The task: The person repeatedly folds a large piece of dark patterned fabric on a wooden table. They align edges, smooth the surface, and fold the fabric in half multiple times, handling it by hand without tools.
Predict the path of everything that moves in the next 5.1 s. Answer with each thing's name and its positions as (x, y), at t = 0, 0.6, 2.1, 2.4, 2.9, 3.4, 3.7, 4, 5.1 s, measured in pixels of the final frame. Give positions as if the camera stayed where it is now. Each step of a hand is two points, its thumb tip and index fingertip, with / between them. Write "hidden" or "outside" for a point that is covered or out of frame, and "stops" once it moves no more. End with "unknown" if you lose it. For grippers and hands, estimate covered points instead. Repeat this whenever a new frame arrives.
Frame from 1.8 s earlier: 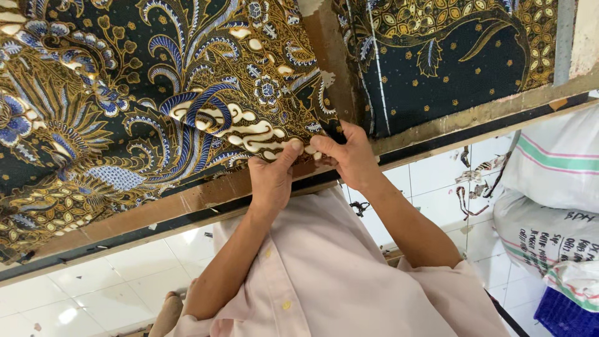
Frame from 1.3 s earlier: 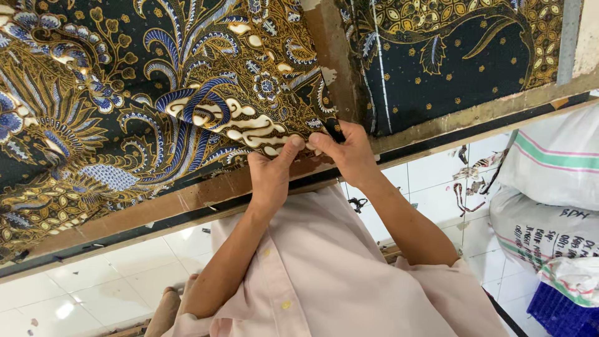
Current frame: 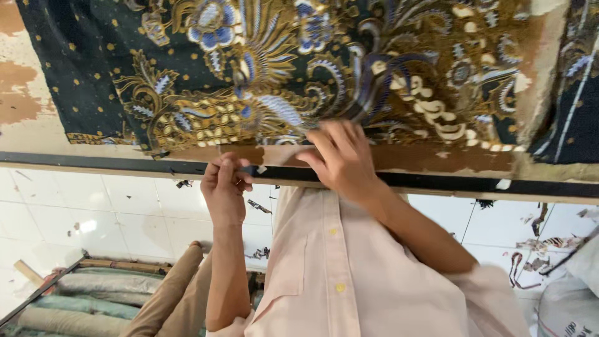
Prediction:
dark batik fabric panel with gold and blue pattern: (271, 47) (232, 49) (250, 49) (254, 53) (252, 52) (251, 50) (250, 49) (249, 48) (88, 33)
left hand: (231, 160)/(237, 157) (223, 138)/(240, 144) (248, 128)/(255, 133) (255, 134)/(258, 138) (250, 128)/(258, 137) (252, 130)/(260, 141) (252, 127)/(259, 139) (238, 133)/(241, 134) (26, 131)/(29, 120)
right hand: (310, 152)/(319, 138) (281, 107)/(290, 107) (279, 134)/(272, 131) (275, 132)/(271, 133) (272, 133)/(269, 136) (269, 136)/(266, 137) (268, 133)/(265, 136) (266, 132)/(280, 148) (102, 136)/(98, 137)

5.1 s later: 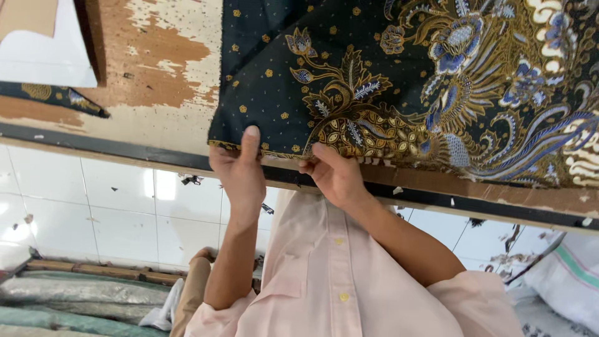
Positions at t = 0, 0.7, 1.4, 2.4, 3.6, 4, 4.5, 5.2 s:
dark batik fabric panel with gold and blue pattern: (468, 47) (459, 49) (459, 50) (482, 5) (480, 21) (488, 4) (480, 14) (483, 10)
left hand: (258, 128)/(243, 112) (279, 141)/(259, 120) (278, 140)/(261, 122) (243, 121)/(227, 114) outside outside outside outside
right hand: (324, 143)/(314, 143) (302, 146)/(298, 145) (300, 147)/(293, 145) outside outside outside outside outside

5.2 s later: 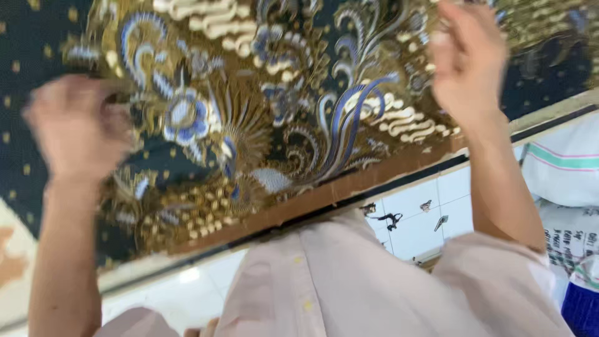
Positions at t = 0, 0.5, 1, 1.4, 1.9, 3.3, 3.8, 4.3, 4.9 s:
dark batik fabric panel with gold and blue pattern: (229, 84) (255, 120) (258, 85) (258, 99) (251, 86) (318, 115) (267, 133) (264, 127) (236, 69)
left hand: (128, 110)/(120, 93) (262, 233)/(260, 225) (219, 132)/(202, 115) (108, 7)/outside (179, 23)/outside (433, 187)/(441, 152) (344, 236)/(350, 231) (263, 189)/(239, 167) (238, 153)/(228, 138)
right hand: (440, 38)/(438, 19) (312, 223)/(296, 209) (294, 115)/(286, 98) outside unknown

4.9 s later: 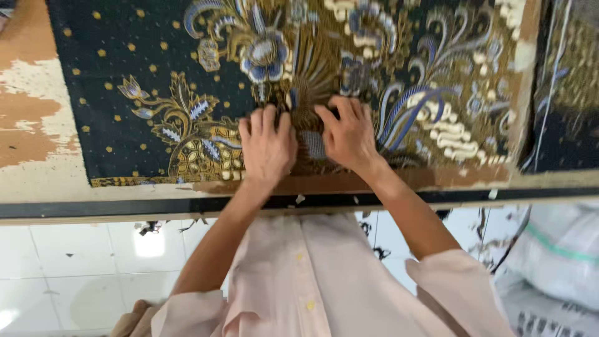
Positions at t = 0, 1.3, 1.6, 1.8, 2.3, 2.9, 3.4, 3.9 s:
dark batik fabric panel with gold and blue pattern: (309, 42) outside outside outside hidden hidden hidden hidden
dark batik fabric panel with gold and blue pattern: hidden outside outside outside (287, 17) (296, 14) (448, 45) (417, 57)
left hand: (290, 126)/(284, 109) outside outside outside outside outside (498, 136)/(497, 129) (482, 145)/(479, 140)

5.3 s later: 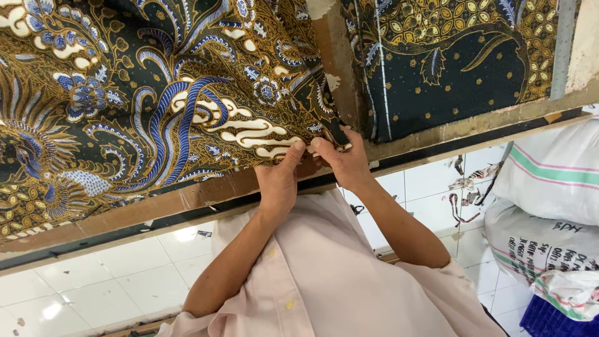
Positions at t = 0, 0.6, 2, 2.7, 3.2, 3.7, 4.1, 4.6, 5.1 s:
dark batik fabric panel with gold and blue pattern: (94, 98) (67, 104) outside (17, 123) (15, 125) (23, 122) outside outside outside
left hand: (297, 146)/(288, 135) (289, 151)/(292, 148) (32, 209)/(48, 219) (57, 210)/(71, 215) (67, 209)/(81, 218) outside/(11, 226) outside outside outside
right hand: (316, 141)/(315, 140) (318, 132)/(333, 130) (50, 207)/(58, 204) (93, 200)/(93, 202) (85, 204)/(86, 208) (101, 196)/(128, 206) (87, 206)/(110, 215) outside outside

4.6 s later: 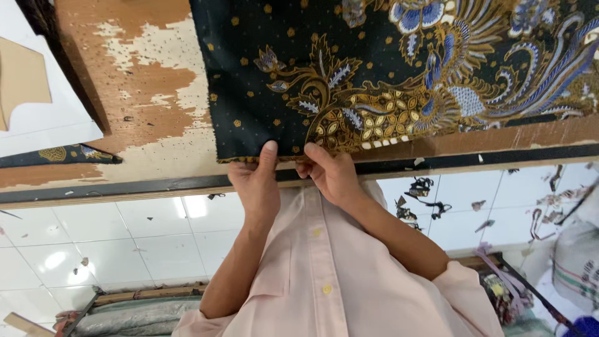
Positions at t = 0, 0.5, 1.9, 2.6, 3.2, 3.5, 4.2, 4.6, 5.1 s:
dark batik fabric panel with gold and blue pattern: (431, 42) (422, 35) outside outside outside outside outside outside outside
left hand: (272, 145)/(270, 142) (291, 147)/(292, 148) (257, 98)/(215, 79) outside outside outside (251, 51)/(236, 55) (240, 79)/(206, 58) (214, 93)/(215, 90)
right hand: (314, 145)/(306, 146) (311, 146)/(304, 146) (495, 42)/(481, 51) outside unknown

